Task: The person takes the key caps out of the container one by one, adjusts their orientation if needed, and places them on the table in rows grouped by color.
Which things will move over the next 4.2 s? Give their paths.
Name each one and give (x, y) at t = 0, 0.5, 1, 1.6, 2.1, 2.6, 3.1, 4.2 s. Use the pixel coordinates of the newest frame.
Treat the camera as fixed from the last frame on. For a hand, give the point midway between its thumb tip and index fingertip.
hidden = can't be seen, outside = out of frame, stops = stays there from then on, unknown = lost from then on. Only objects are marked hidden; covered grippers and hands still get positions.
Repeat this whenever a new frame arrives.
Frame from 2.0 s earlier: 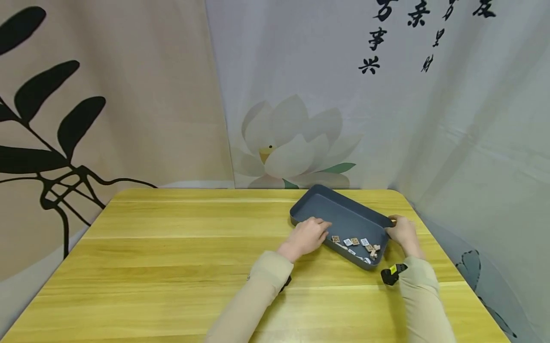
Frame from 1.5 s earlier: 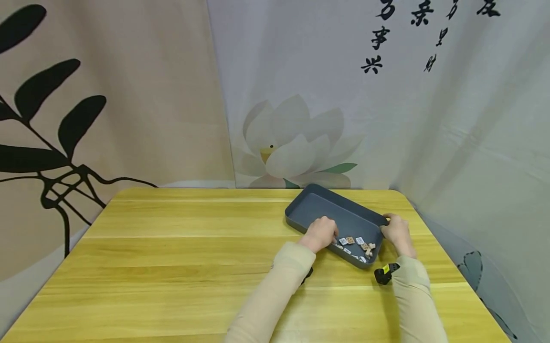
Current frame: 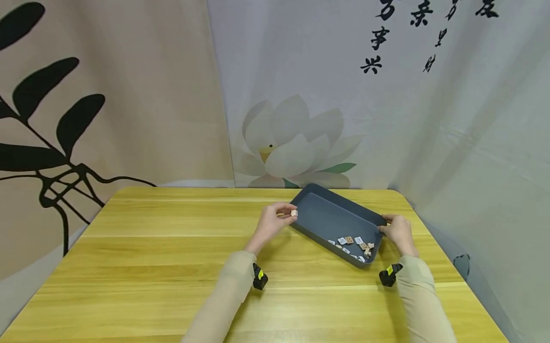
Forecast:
pink keycap: (294, 213) (268, 217) (252, 225) stops
left hand: (292, 214) (265, 218) (249, 226) (250, 224) (249, 220) (306, 216) (342, 245) (331, 250)

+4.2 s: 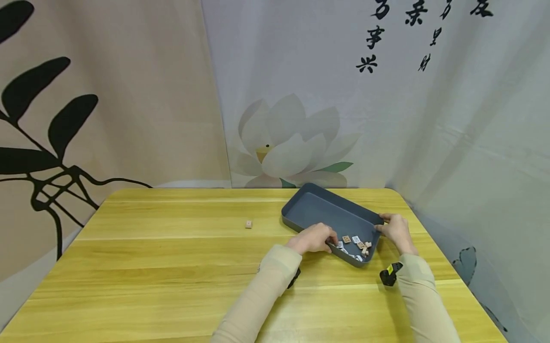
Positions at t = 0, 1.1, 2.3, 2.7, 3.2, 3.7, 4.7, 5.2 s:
pink keycap: hidden hidden (331, 236) (327, 235) (316, 231) (289, 223) (242, 221) (238, 223)
left hand: (329, 249) (329, 250) (329, 239) (323, 237) (314, 232) (290, 225) (239, 221) (235, 223)

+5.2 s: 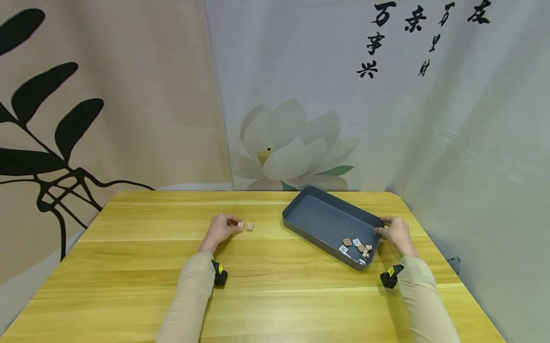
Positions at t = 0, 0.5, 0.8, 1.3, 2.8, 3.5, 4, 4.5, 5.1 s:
pink keycap: (347, 242) (347, 242) (347, 242) (347, 242) (348, 241) (345, 240) (338, 232) (327, 229) (313, 224)
left hand: (237, 225) (236, 225) (236, 225) (235, 223) (347, 242) (343, 240) (335, 232) (325, 230) (314, 225)

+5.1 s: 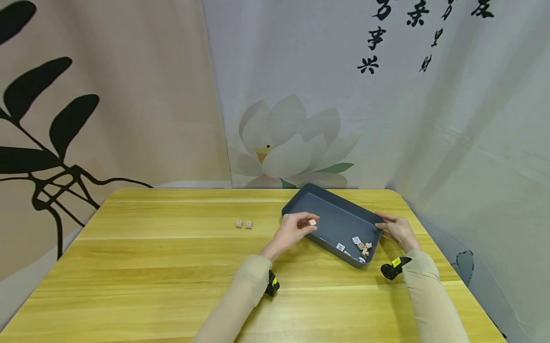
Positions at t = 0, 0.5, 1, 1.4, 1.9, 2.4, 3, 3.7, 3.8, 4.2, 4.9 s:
pink keycap: (313, 222) (283, 214) (247, 213) (230, 219) (230, 223) stops
left hand: (313, 223) (282, 213) (245, 212) (227, 218) (226, 222) (227, 218) (303, 218) (363, 249) (363, 251) (363, 253) (362, 247)

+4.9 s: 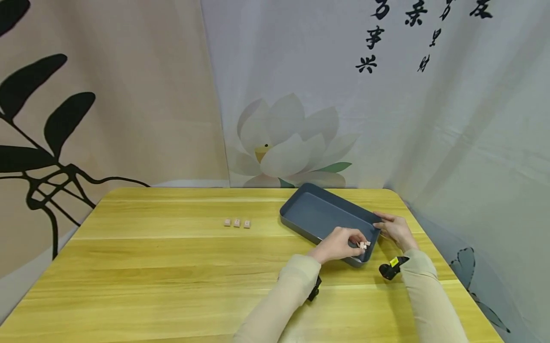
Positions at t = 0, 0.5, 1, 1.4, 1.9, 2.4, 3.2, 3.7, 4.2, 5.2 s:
pink keycap: (363, 246) (349, 240) (338, 233) (325, 228) (293, 212) (259, 206) (220, 217) (217, 222) stops
left hand: (360, 247) (348, 241) (336, 233) (322, 227) (290, 212) (256, 206) (216, 217) (212, 221) (212, 222) (273, 208)

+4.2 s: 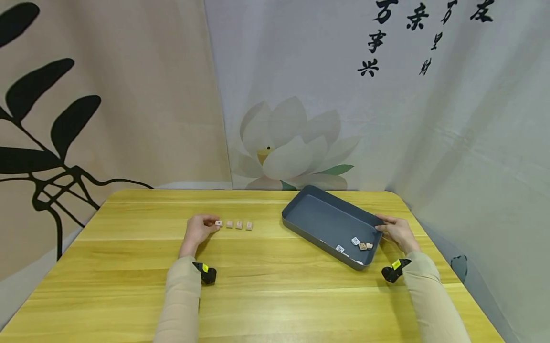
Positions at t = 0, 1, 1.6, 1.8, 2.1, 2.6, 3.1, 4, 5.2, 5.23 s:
pink keycap: (363, 246) (363, 246) (363, 246) (363, 246) (362, 246) (360, 247) (356, 245) (355, 238) (330, 225) (329, 225)
left hand: (214, 223) (275, 210) (343, 237) (355, 244) (360, 250) (357, 250) (352, 251) (353, 241) (329, 224) (327, 224)

